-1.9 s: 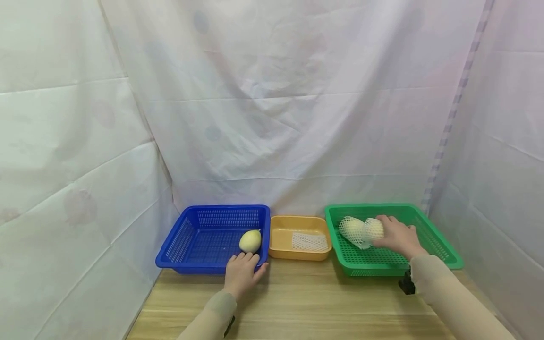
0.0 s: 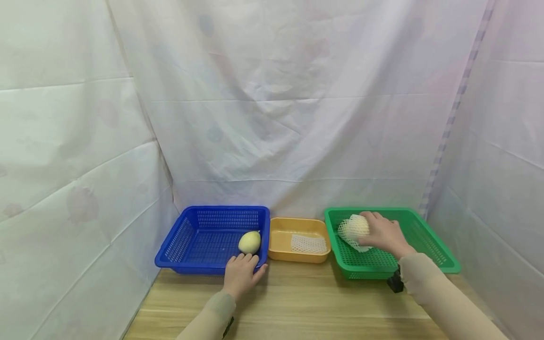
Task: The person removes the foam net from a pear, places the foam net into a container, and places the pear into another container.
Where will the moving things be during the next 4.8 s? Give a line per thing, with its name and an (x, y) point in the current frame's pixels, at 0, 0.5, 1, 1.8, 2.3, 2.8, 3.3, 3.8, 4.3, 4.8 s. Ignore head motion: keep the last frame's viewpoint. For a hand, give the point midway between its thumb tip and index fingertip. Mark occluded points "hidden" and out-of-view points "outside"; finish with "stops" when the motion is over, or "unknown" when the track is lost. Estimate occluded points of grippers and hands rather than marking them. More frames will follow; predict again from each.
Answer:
yellow pear: (360, 227) (353, 228) (350, 229) (342, 232) (334, 234) (329, 237) (323, 244) (314, 252) (308, 262) (301, 274)
white foam net: (358, 228) (351, 229) (348, 230) (340, 232) (332, 234) (328, 237) (321, 244) (313, 253) (306, 263) (299, 275)
right hand: (361, 228) (355, 229) (350, 230) (341, 233) (333, 236) (328, 238) (322, 246) (314, 253) (307, 263) (301, 276)

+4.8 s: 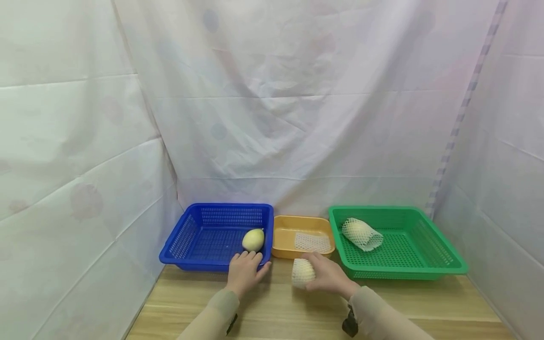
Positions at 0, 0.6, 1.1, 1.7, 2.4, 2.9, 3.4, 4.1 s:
yellow pear: (304, 273) (301, 284) (303, 286) (303, 284) (305, 283) (308, 284) stops
white foam net: (303, 274) (299, 284) (301, 286) (302, 284) (303, 284) (306, 284) (309, 284) (311, 285)
left hand: (263, 267) (263, 267) (264, 267) (264, 267) (271, 261) (289, 275) (299, 283) (308, 287)
right hand: (304, 274) (300, 285) (301, 287) (302, 284) (303, 284) (306, 285) stops

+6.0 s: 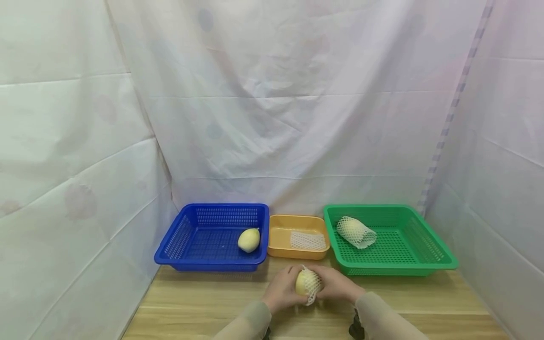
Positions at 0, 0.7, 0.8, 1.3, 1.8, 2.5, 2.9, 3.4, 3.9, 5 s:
yellow pear: (306, 282) (305, 282) (305, 282) (301, 283) (299, 286) (298, 286) (298, 285) (299, 286) (300, 286) (292, 286)
left hand: (308, 286) (307, 285) (307, 285) (304, 288) (302, 289) (300, 289) (300, 288) (301, 287) (303, 289) (294, 289)

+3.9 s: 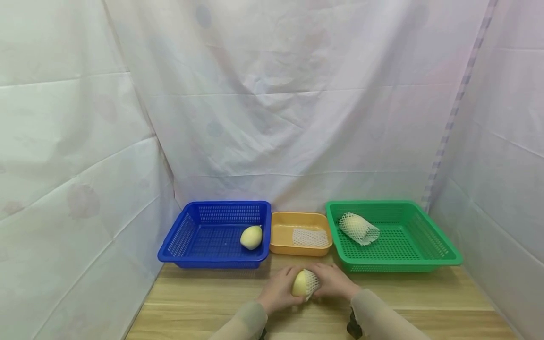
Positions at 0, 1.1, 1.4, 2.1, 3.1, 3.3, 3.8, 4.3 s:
yellow pear: (303, 283) (295, 283) (293, 283) (288, 284) stops
left hand: (306, 286) (297, 286) (295, 286) (289, 287) stops
right hand: (308, 285) (312, 284) (314, 283) (316, 283) (315, 277) stops

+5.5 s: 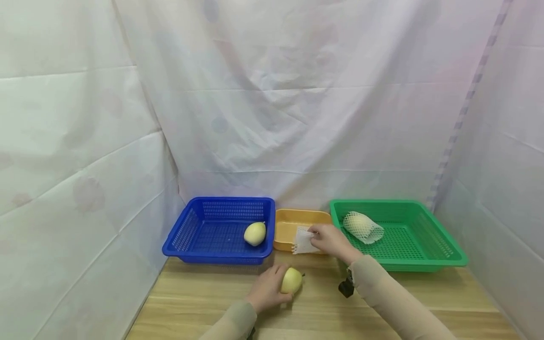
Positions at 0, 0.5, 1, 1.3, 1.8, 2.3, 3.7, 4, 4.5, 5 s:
white foam net: (305, 241) (303, 233) (292, 221) (293, 216) (292, 214) (292, 218) (286, 234) stops
right hand: (309, 238) (311, 234) (298, 224) (299, 222) (298, 224) (296, 227) (281, 244) (282, 247) (285, 244) (289, 241)

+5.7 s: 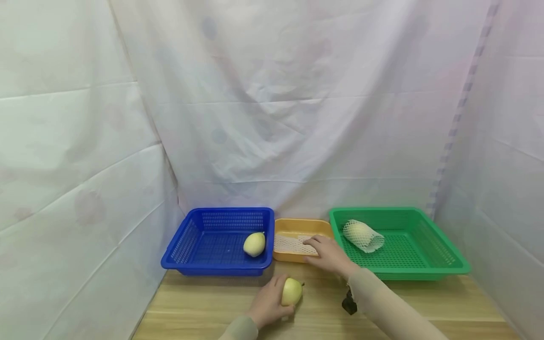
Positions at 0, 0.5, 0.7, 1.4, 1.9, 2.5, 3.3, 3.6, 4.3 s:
right hand: (304, 253) (328, 252) (337, 256) (349, 266) (351, 269) stops

